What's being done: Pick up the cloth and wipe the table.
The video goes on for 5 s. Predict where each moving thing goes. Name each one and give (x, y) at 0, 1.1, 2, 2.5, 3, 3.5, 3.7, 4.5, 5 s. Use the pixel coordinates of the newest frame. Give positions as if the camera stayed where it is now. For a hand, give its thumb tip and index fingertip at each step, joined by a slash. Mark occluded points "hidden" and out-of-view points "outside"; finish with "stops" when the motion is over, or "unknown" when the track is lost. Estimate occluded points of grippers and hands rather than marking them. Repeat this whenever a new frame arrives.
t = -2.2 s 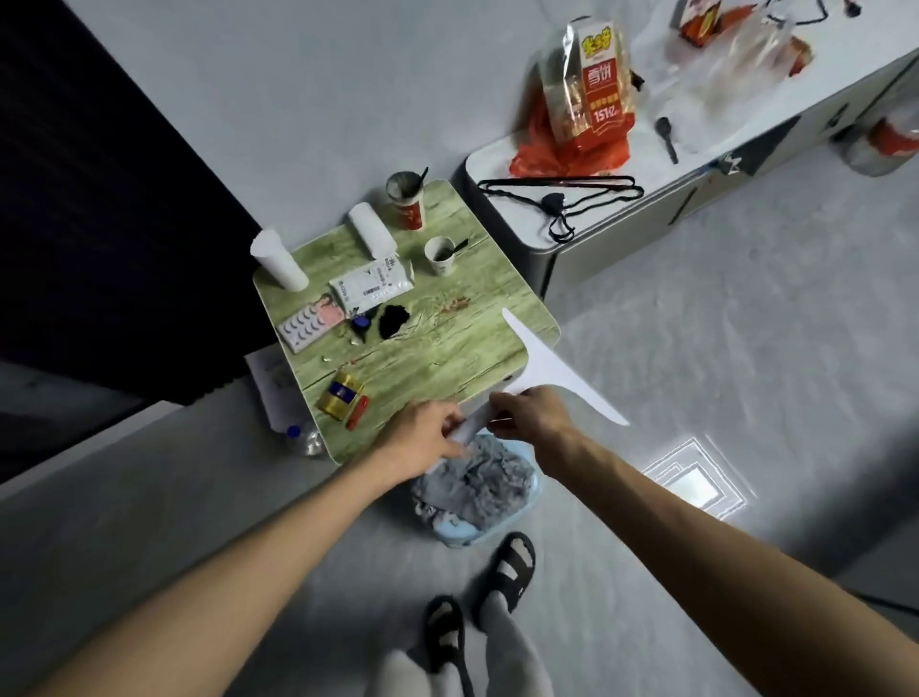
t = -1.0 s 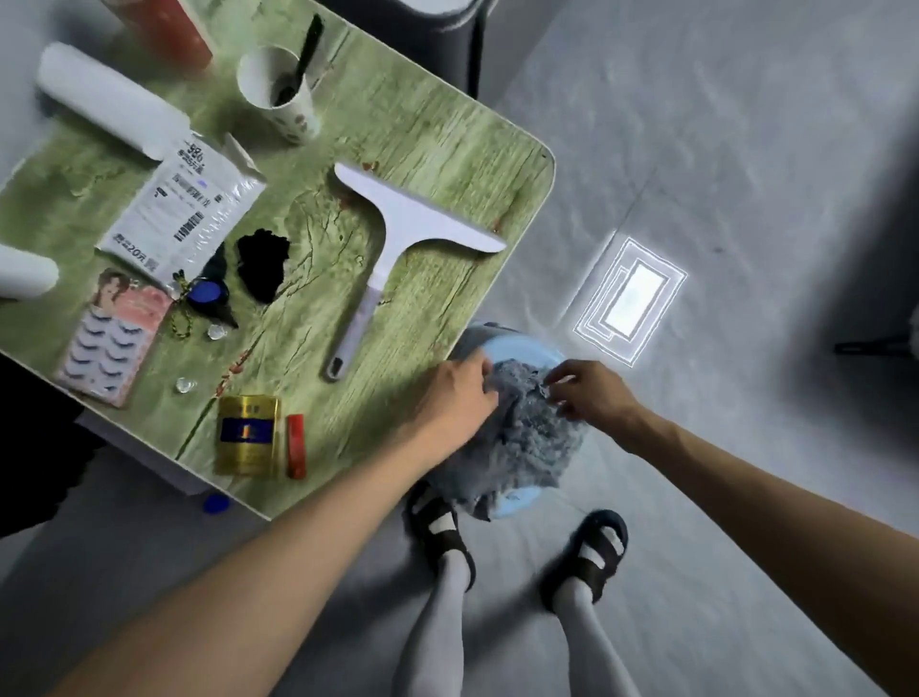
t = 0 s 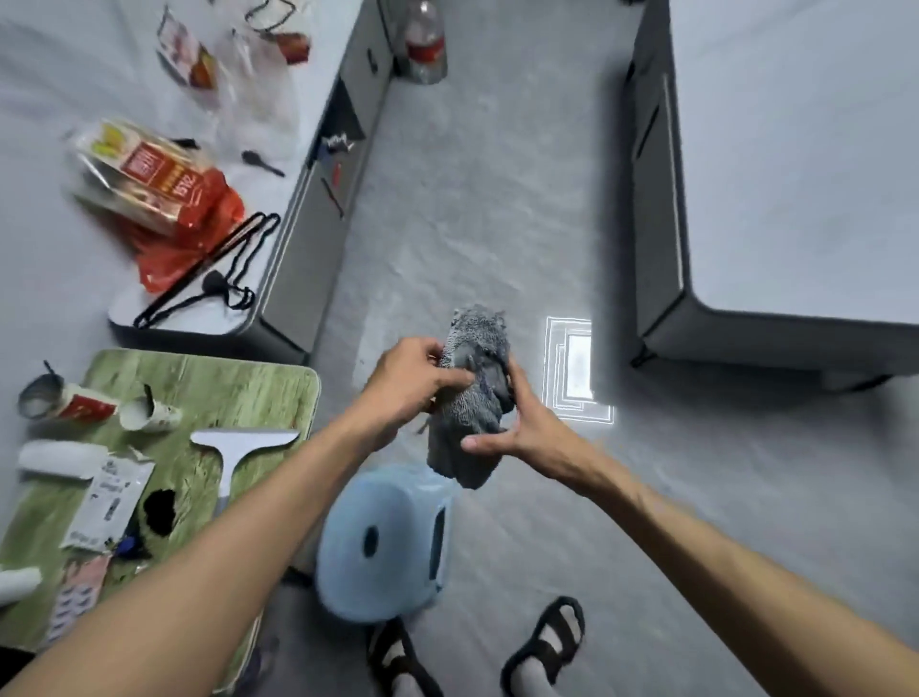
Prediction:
gray cloth: (471, 395) outside (856, 288) (753, 275) (739, 276) (731, 311) (793, 319) (856, 324) (855, 282)
left hand: (475, 380)/(467, 375) (917, 189)/(904, 193) (722, 225)/(704, 225) (712, 221)/(694, 229) (701, 227)/(690, 233) (727, 245)/(709, 239) (759, 260)/(740, 250) (802, 272)/(790, 264) (783, 244)/(788, 238)
right hand: (467, 451)/(483, 358) outside (842, 247)/(858, 233) (740, 248)/(747, 231) (725, 248)/(725, 217) (745, 310)/(718, 285) (811, 309)/(788, 281) (894, 303)/(881, 270) (848, 245)/(875, 220)

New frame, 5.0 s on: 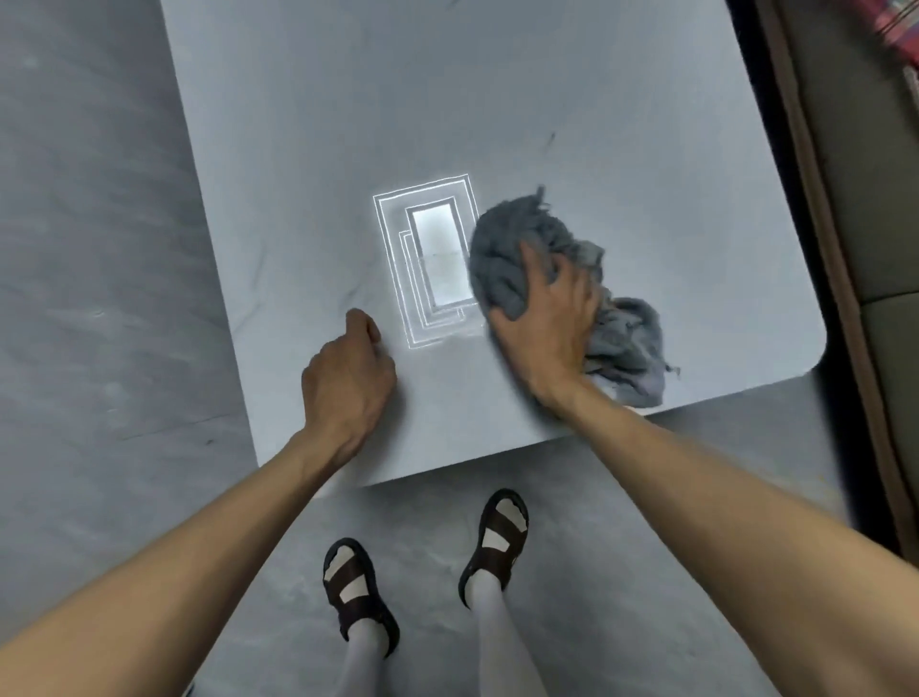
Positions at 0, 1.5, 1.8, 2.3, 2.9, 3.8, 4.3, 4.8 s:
gray cloth: (563, 299) (510, 393) (741, 325) (759, 306) (710, 317) (582, 359) (334, 496) (638, 267)
left hand: (365, 356)/(370, 344) (420, 391)/(419, 371) (465, 387)/(453, 355) (477, 393)/(465, 358) (476, 390)/(465, 360) (347, 381)/(350, 355) (231, 422)/(224, 383) (355, 400)/(348, 364)
right hand: (493, 305)/(526, 242) (485, 443)/(448, 383) (706, 316)/(752, 266) (705, 304)/(775, 262) (760, 302)/(784, 266) (560, 349)/(619, 299) (315, 530)/(277, 469) (635, 226)/(694, 197)

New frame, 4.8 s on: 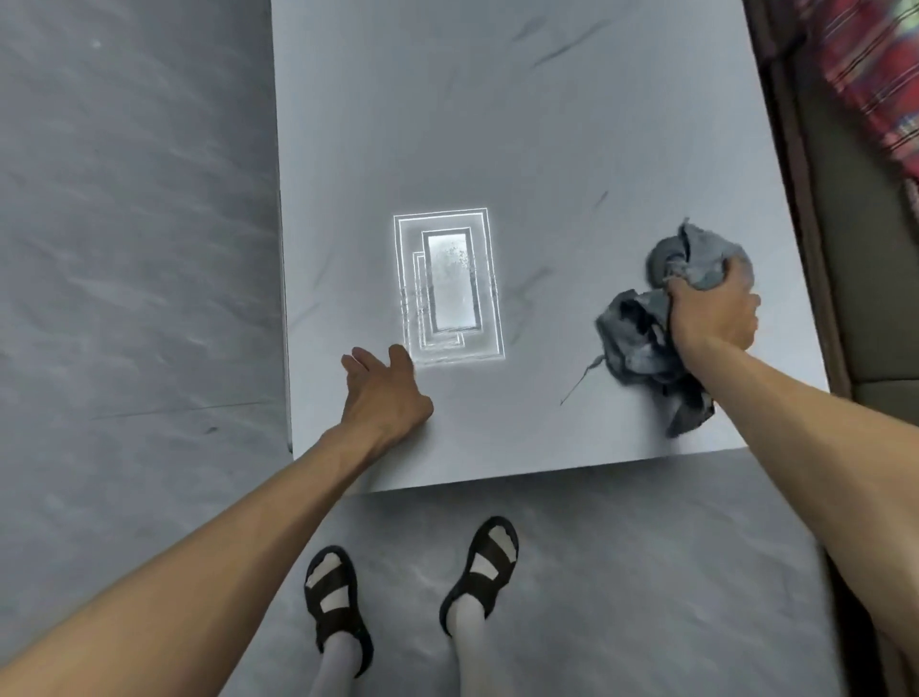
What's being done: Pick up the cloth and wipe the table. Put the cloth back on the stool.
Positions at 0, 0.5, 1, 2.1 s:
gray cloth: (672, 319) (406, 417) outside outside
left hand: (398, 405)/(392, 370) (285, 460)/(272, 437) outside outside
right hand: (676, 282)/(729, 265) (358, 447)/(355, 381) outside/(47, 622) outside

